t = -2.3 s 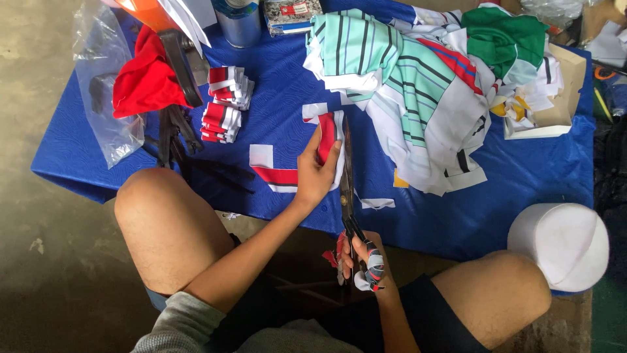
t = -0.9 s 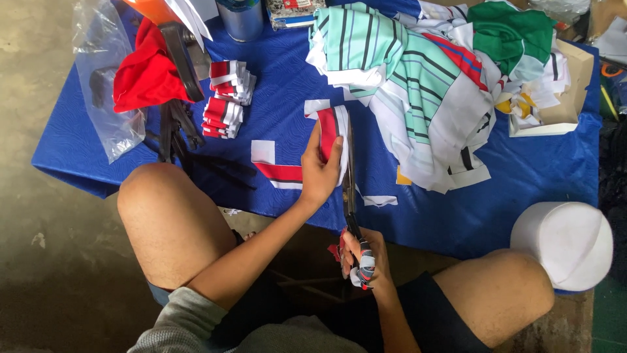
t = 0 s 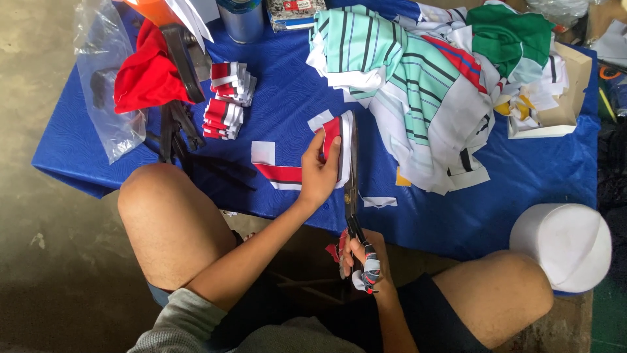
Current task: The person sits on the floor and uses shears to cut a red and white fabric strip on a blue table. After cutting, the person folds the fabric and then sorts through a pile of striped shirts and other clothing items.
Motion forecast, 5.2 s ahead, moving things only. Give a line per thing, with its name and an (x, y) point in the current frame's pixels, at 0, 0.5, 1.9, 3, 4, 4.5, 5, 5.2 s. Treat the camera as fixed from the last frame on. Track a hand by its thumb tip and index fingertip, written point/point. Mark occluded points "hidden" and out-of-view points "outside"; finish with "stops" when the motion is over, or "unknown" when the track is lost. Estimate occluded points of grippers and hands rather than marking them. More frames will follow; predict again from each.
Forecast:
left hand: (339, 137)/(339, 124) (337, 137)/(339, 121) (342, 135)/(346, 139) (338, 134)/(341, 120) (338, 133)/(339, 119) (339, 133)/(340, 118) (343, 135)/(344, 119) (344, 136)/(349, 129)
right hand: (347, 237)/(345, 250) (347, 236)/(345, 250) (350, 243)/(346, 254) (345, 242)/(348, 258) stops

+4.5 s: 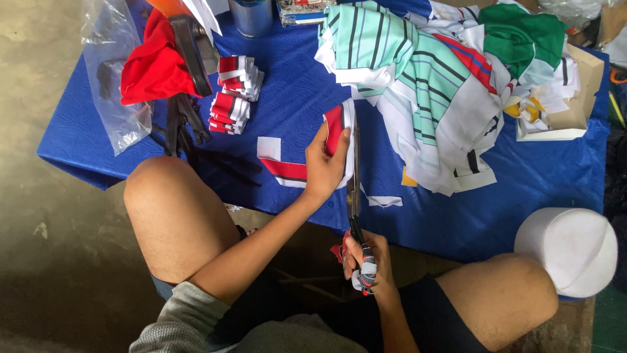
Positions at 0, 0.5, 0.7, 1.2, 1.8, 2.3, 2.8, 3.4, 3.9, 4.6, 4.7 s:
left hand: (347, 131)/(348, 115) (351, 133)/(353, 116) (352, 134)/(357, 127) (355, 136)/(356, 121) (354, 135)/(358, 128) (353, 134)/(357, 124) (341, 125)/(345, 136) (350, 134)/(347, 151) (347, 138)/(338, 124) (349, 136)/(343, 138) (346, 134)/(340, 137)

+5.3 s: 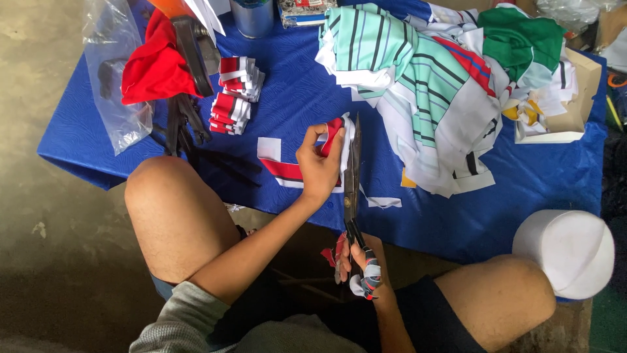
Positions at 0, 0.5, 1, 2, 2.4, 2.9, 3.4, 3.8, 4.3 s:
left hand: (342, 133)/(336, 134) (342, 133)/(337, 136) (344, 135)/(338, 138) (343, 135)/(337, 141) (341, 126)/(333, 135) (343, 132)/(337, 136) (344, 125)/(329, 136) (349, 126)/(347, 125) (350, 131)/(357, 126)

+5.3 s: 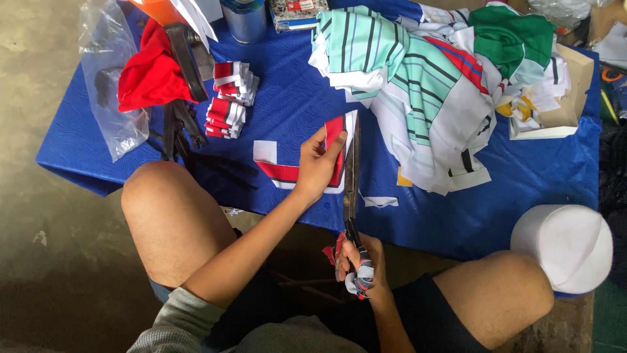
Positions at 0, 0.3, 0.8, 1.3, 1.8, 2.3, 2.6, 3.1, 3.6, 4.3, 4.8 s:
left hand: (343, 133)/(348, 122) (344, 134)/(349, 121) (339, 127)/(347, 124) (347, 136)/(353, 127) (349, 138)/(355, 130) (349, 137)/(355, 128) (336, 126)/(343, 128) (344, 138)/(346, 133) (348, 141)/(346, 149) (349, 142)/(343, 154) (340, 130)/(339, 128)
right hand: (341, 239)/(347, 265) (340, 240)/(346, 260) (343, 249)/(344, 266) (346, 248)/(342, 257) (345, 245)/(343, 258) (341, 241)/(346, 265) (336, 243)/(345, 264) (347, 250)/(339, 259) (346, 249)/(340, 257) (341, 241)/(343, 261) (337, 248)/(342, 266)

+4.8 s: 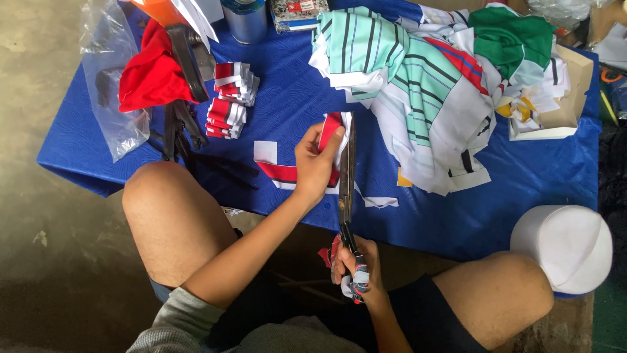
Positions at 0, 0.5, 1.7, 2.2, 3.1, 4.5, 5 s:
left hand: (340, 130)/(339, 129) (345, 136)/(340, 139) (347, 133)/(341, 131) (347, 135)/(340, 141) (348, 138)/(342, 141) (347, 138)/(345, 144) (348, 137)/(347, 140)

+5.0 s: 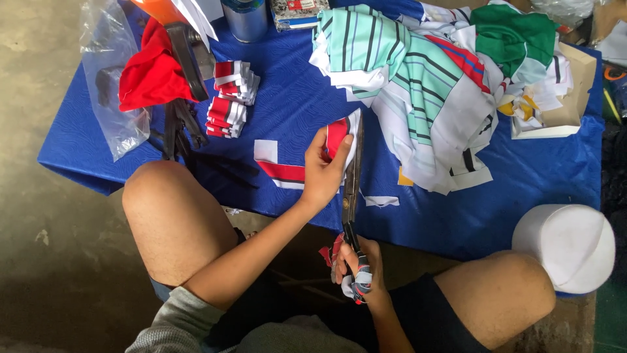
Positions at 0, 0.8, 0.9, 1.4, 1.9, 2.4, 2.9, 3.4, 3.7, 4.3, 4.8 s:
right hand: (340, 243)/(343, 266) (348, 253)/(340, 259) (348, 252)/(341, 259) (349, 251)/(343, 259) (343, 247)/(346, 266) (340, 250)/(344, 262) (348, 251)/(343, 258) (346, 251)/(340, 259) (347, 250)/(342, 259) (343, 243)/(348, 264) (341, 242)/(346, 265)

